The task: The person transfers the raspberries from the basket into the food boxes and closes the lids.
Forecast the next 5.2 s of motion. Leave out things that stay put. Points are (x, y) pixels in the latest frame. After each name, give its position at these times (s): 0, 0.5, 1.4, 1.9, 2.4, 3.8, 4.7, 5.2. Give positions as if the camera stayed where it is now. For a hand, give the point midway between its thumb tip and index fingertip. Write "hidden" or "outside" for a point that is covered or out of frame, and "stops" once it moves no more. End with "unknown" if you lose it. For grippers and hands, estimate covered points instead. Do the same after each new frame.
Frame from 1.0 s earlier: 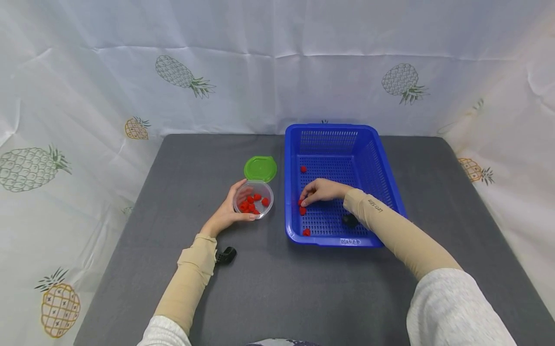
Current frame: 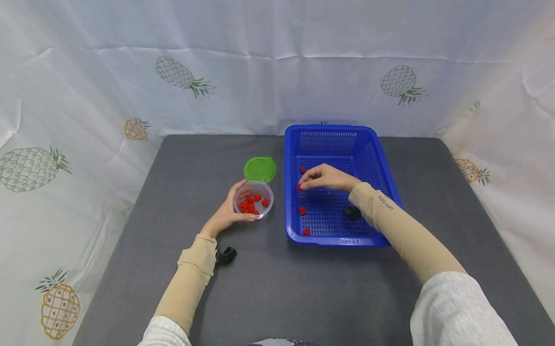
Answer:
red raspberry: (300, 187) (287, 170) (249, 166) (241, 174) (240, 182) (247, 193) hidden hidden
right hand: (301, 187) (288, 170) (249, 165) (241, 174) (239, 183) (243, 195) (247, 185) (266, 177)

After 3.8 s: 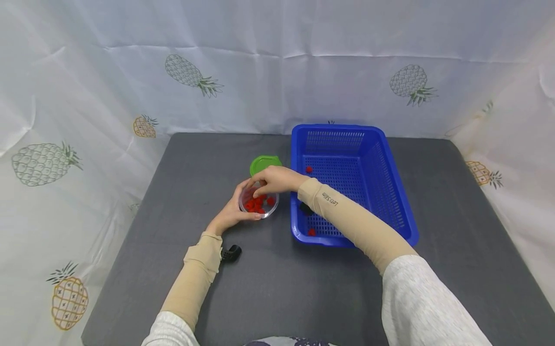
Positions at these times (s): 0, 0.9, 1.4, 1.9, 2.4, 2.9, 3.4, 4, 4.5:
right hand: (249, 193) (253, 184) (272, 176) (292, 174) (305, 187) (309, 205) (310, 211) stops

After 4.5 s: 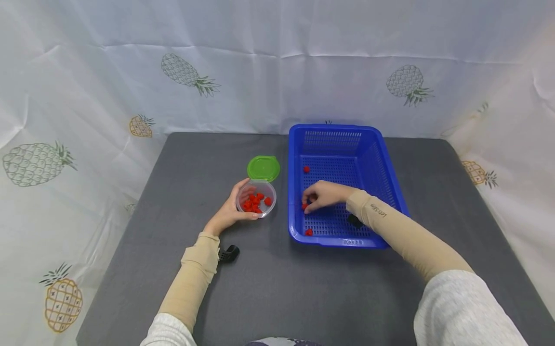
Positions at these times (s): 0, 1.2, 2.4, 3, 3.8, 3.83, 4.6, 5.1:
red raspberry: (304, 207) (307, 180) (277, 168) (258, 169) (244, 181) (244, 181) (247, 186) hidden
right hand: (306, 211) (309, 183) (276, 171) (258, 173) (243, 185) stops

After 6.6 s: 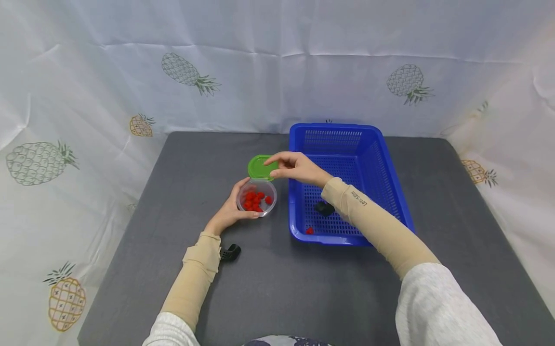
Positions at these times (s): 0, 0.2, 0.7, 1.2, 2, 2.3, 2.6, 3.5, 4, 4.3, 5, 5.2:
red raspberry: (307, 168) (307, 168) (307, 168) (307, 168) (307, 168) (307, 169) (307, 170) (305, 169) (304, 165) (305, 162) (300, 155) (295, 156)
right hand: (268, 169) (277, 163) (299, 151) (308, 154) (308, 165) (307, 170) (307, 172) (305, 172) (303, 169) (304, 165) (299, 159) (294, 159)

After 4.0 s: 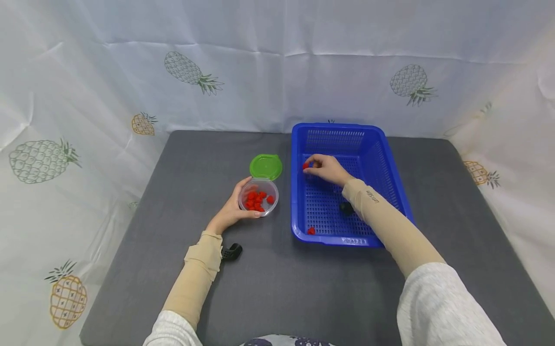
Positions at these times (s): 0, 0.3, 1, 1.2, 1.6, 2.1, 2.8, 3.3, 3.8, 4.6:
red raspberry: (306, 165) (306, 162) (302, 155) (297, 156) (280, 161) (262, 172) (250, 180) (252, 185) (252, 189) (253, 192)
right hand: (305, 169) (306, 165) (301, 159) (295, 160) (278, 163) (260, 175) (247, 183) (249, 189) stops

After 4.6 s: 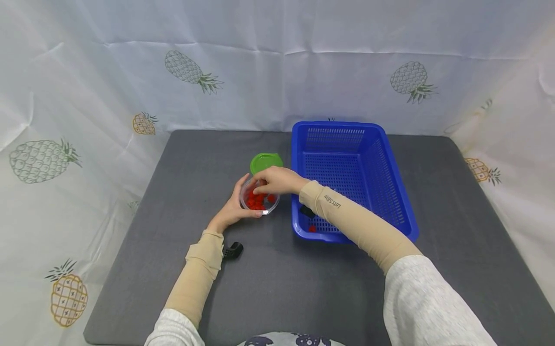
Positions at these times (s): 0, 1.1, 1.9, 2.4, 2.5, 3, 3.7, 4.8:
green plastic lid: (266, 165) (266, 165) (266, 165) (263, 167) (262, 166) (259, 163) (249, 143) (254, 174)
left hand: (253, 193) (235, 144) (234, 143) (231, 144) (229, 144) (227, 144) (228, 132) (238, 186)
right hand: (250, 190) (272, 134) (267, 143) (264, 146) (265, 146) (269, 135) (260, 129) (266, 185)

